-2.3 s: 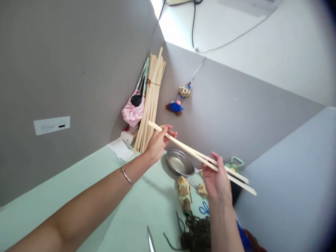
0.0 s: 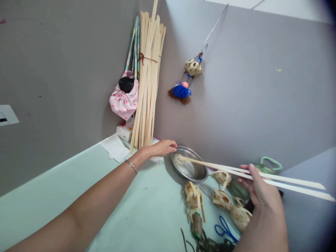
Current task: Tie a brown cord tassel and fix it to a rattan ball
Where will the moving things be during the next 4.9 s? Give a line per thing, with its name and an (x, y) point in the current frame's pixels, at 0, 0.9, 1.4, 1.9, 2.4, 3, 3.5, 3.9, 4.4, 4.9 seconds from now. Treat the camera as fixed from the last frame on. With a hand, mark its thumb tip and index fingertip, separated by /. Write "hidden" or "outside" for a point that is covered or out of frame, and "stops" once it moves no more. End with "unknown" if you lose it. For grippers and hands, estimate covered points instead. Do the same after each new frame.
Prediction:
bunch of thin bamboo strips: (244, 173) (243, 172) (238, 171) (223, 172) (205, 172) (259, 169) (229, 164) (204, 160) (191, 167) (186, 169)
left hand: (176, 150)/(177, 149) (182, 154)/(180, 157) (180, 151)/(180, 155) (181, 163)/(181, 159) (179, 163)/(177, 166) (188, 152)/(188, 151) (204, 169)/(204, 163) (179, 141)/(182, 142) (180, 156)/(180, 155) (180, 150)/(180, 150)
right hand: (246, 166)/(242, 168) (258, 164)/(251, 169) (246, 166)/(244, 165) (238, 166)/(238, 172) (218, 162)/(218, 163) (269, 164)/(269, 164) unknown

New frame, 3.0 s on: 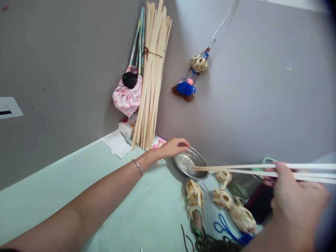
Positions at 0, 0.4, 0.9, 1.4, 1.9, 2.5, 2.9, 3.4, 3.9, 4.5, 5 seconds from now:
bunch of thin bamboo strips: (262, 170) (231, 164) (206, 159) (192, 165) (187, 167) (180, 161) stops
left hand: (190, 150)/(191, 149) (206, 167)/(206, 162) (181, 139)/(185, 141) (182, 154)/(182, 154) (182, 148)/(182, 148) (185, 144)/(188, 146) (189, 143)/(194, 143) (185, 147)/(192, 143) (186, 148)/(191, 144) stops

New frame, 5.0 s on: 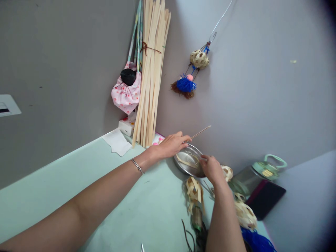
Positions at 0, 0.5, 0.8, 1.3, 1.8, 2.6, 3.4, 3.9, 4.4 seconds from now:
bunch of thin bamboo strips: (181, 157) (181, 158) (181, 158) (181, 158) (182, 129) (170, 119) (198, 137) (202, 141) (202, 141)
left hand: (188, 145)/(191, 143) (188, 145)/(191, 143) (188, 146)/(191, 144) (188, 145)/(191, 144) (187, 130)/(189, 131) (172, 111)/(175, 105) (184, 126)/(188, 126) (183, 127)/(184, 128) (180, 131)/(182, 127)
right hand: (202, 159)/(201, 157) (201, 160)/(201, 158) (201, 160)/(200, 158) (201, 160)/(200, 159) (203, 158)/(200, 157) (200, 148)/(197, 145) (224, 144)/(222, 144) (226, 146)/(226, 144) (223, 148)/(223, 146)

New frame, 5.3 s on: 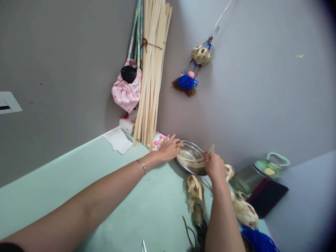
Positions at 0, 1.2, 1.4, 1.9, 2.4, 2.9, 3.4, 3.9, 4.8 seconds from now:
bunch of thin bamboo strips: (190, 164) (205, 156) (240, 157) outside outside (162, 245) outside outside outside
left hand: (180, 149)/(183, 148) (184, 144)/(180, 139) (182, 139)/(182, 142) (153, 185)/(158, 192) (138, 227)/(140, 219) (136, 228)/(142, 205) (135, 227)/(143, 218) (147, 237)/(146, 226) outside/(115, 240)
right hand: (205, 153)/(202, 154) (232, 148)/(229, 152) (272, 154)/(262, 156) outside/(155, 241) (183, 249)/(177, 238) (159, 245)/(161, 238) (142, 246)/(144, 246) outside/(148, 249) outside/(160, 237)

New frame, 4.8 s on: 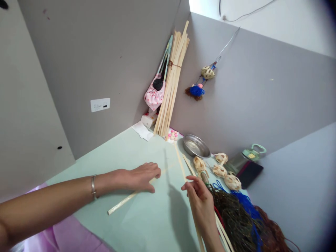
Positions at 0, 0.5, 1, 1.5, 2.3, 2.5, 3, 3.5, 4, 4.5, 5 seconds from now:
bunch of thin bamboo strips: (210, 206) (210, 206) (205, 197) (187, 188) (181, 187) (182, 188) (187, 194) (212, 213) stops
single bamboo strip: (143, 188) (144, 187) (155, 182) stops
single bamboo strip: (189, 190) (167, 192) (167, 196) stops
single bamboo strip: hidden hidden hidden hidden hidden hidden (179, 193) (134, 154) (136, 180) (143, 187) (147, 190)
left hand: (155, 191)/(159, 181) (147, 189)/(152, 186) (155, 185)/(160, 186) (191, 181)/(184, 181) (184, 179)/(177, 179) (182, 177)/(177, 179) (179, 176)/(173, 177) (142, 147)/(140, 145) (145, 169)/(143, 165) (146, 184)/(155, 179) (150, 184)/(159, 180)
right hand: (185, 181)/(185, 179) (171, 182)/(168, 182) (203, 188)/(202, 192) (187, 184)/(187, 190) (177, 182)/(175, 187) (178, 182)/(175, 186) (181, 179)/(177, 187) (187, 190)/(185, 181) (166, 196)/(159, 187) (166, 197)/(159, 188) (166, 194)/(156, 186)

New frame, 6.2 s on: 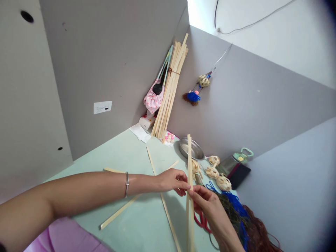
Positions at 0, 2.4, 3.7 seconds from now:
bunch of thin bamboo strips: (190, 189) hidden (179, 206)
single bamboo strip: (147, 178) (139, 198) (140, 198)
left hand: (196, 189)/(187, 185) (160, 180)/(165, 182) (163, 188)/(167, 183)

